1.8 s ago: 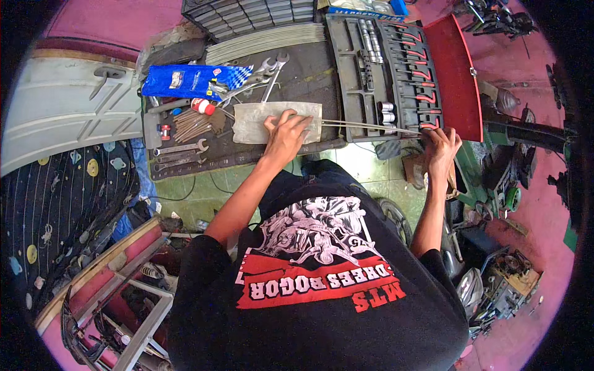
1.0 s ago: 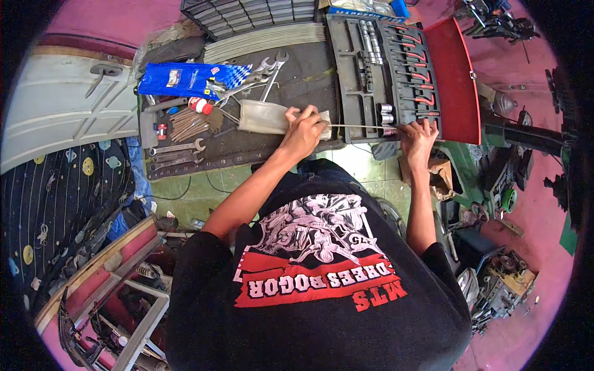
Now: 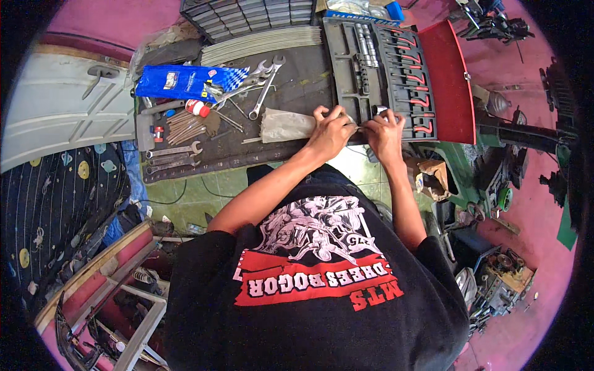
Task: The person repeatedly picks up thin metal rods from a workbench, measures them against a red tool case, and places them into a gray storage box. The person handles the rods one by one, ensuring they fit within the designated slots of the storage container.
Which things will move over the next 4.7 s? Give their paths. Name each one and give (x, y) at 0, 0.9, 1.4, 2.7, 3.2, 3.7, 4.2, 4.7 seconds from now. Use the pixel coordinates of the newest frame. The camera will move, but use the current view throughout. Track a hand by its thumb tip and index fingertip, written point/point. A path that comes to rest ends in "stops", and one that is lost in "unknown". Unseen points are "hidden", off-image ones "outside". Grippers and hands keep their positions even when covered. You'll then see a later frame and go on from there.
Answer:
translucent plastic sleeve: (304, 126) (305, 124) (310, 108) (317, 121) (315, 109) (316, 117) (317, 132) (317, 132)
small bunch of thin metal rods: (306, 133) (300, 114) (306, 102) (313, 105) (312, 102) (312, 115) stops
left hand: (349, 133)/(352, 130) (276, 116)/(274, 109) (263, 106)/(262, 105) (274, 114)/(272, 111) (265, 109)/(266, 104) (268, 128)/(264, 121) (247, 133)/(243, 126) (248, 132)/(245, 126)
right hand: (365, 130)/(365, 126) (348, 117)/(345, 107) (360, 104)/(364, 99) (355, 104)/(356, 100) (366, 99)/(366, 97) (368, 114)/(367, 111) (384, 116)/(389, 105) (377, 118)/(382, 106)

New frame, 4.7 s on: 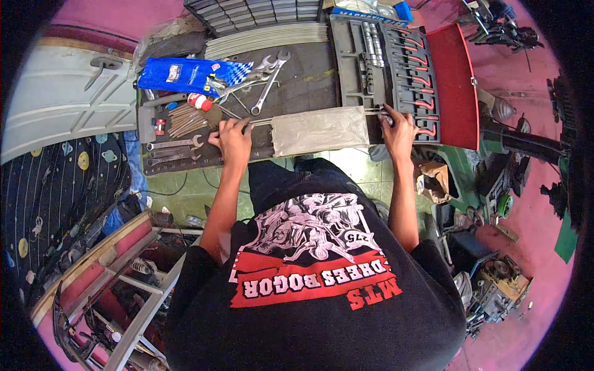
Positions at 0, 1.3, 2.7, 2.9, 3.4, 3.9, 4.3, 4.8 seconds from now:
left hand: (250, 127)/(248, 121) (263, 125)/(268, 121) (254, 48)/(257, 45) (260, 51)/(262, 45) (258, 50)/(261, 47) (257, 49)/(260, 49) (256, 46)/(261, 43) (260, 49)/(264, 43)
right hand: (381, 119)/(386, 106) (379, 119)/(379, 116) (280, 51)/(276, 39) stops

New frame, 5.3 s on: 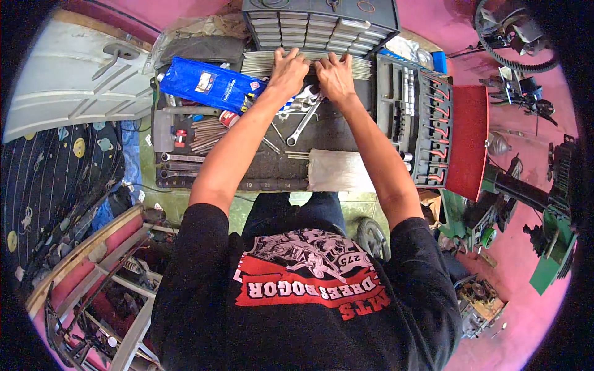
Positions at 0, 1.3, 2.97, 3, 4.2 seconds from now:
left hand: (298, 71)/(303, 66) (303, 66)/(305, 63) (415, 170)/(418, 169) (418, 172)/(421, 170) (414, 177)/(422, 173)
right hand: (321, 71)/(320, 67) (323, 67)/(324, 66) (461, 188)/(464, 178) (463, 191)/(466, 180) (465, 191)/(468, 184)

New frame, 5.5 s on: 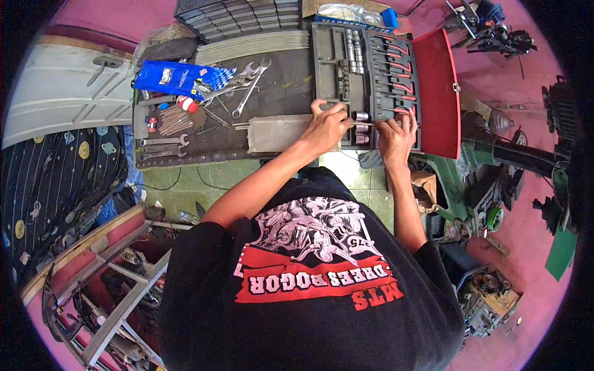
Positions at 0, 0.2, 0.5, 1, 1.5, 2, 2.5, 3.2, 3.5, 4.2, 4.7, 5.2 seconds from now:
small bunch of thin metal rods: (319, 123) (307, 124) (298, 125) (292, 123) (293, 125) (293, 125) (299, 125) (295, 127) (295, 127) hidden hidden hidden
left hand: (345, 128)/(349, 123) (346, 128)/(348, 124) (339, 129)/(342, 123) (330, 127)/(334, 123) (330, 128)/(334, 124) (329, 126)/(334, 121) (247, 127)/(245, 118) (241, 137)/(238, 125) (239, 135)/(239, 126) (242, 71)/(242, 61) (245, 60)/(247, 55) (244, 57)/(248, 52)
right hand: (384, 129)/(378, 121) (373, 127)/(367, 120) (366, 127)/(358, 119) (355, 126)/(348, 118) (356, 128)/(349, 120) (350, 126)/(347, 116) (364, 134)/(367, 117) (360, 134)/(363, 120) (359, 132)/(363, 120) (276, 66)/(270, 54) (265, 57)/(260, 47) (266, 56)/(263, 49)

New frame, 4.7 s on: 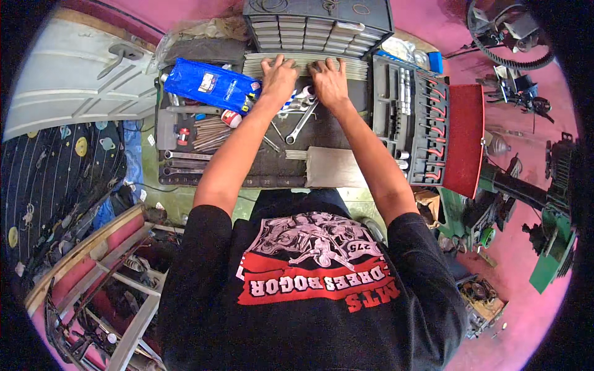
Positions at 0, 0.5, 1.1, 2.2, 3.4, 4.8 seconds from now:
left hand: (293, 76)/(296, 71) (294, 73)/(297, 68) (294, 73)/(299, 69) (294, 69)/(298, 66) (293, 72)/(298, 67) (351, 108)/(360, 105)
right hand: (316, 77)/(310, 65) (316, 76)/(314, 68) (314, 74)/(313, 69) (315, 71)/(315, 68) (314, 72)/(312, 69) (434, 126)/(428, 119)

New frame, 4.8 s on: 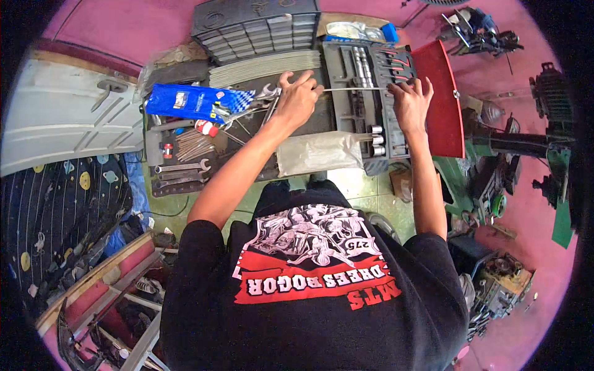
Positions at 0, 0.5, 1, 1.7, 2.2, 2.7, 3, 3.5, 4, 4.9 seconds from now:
small bunch of thin metal rods: (334, 89) (390, 119) (420, 144) (412, 142) (400, 136) (383, 134) (370, 135) (348, 137) (330, 140) (317, 143)
left hand: (310, 95)/(319, 91) (377, 123)/(383, 120) (411, 149)/(415, 145) (399, 147)/(405, 142) (384, 144)/(393, 135) (379, 142)/(389, 133) (376, 142)/(386, 133) (372, 142)/(377, 134) (360, 142)/(367, 133) (354, 144)/(357, 137)
right hand: (400, 93)/(391, 87) (457, 126)/(453, 115) (482, 152)/(478, 140) (470, 146)/(466, 135) (458, 141)/(454, 131) (438, 139)/(434, 130) (426, 138)/(421, 131) (408, 135)/(401, 130) (389, 136)/(382, 129) (377, 141)/(369, 133)

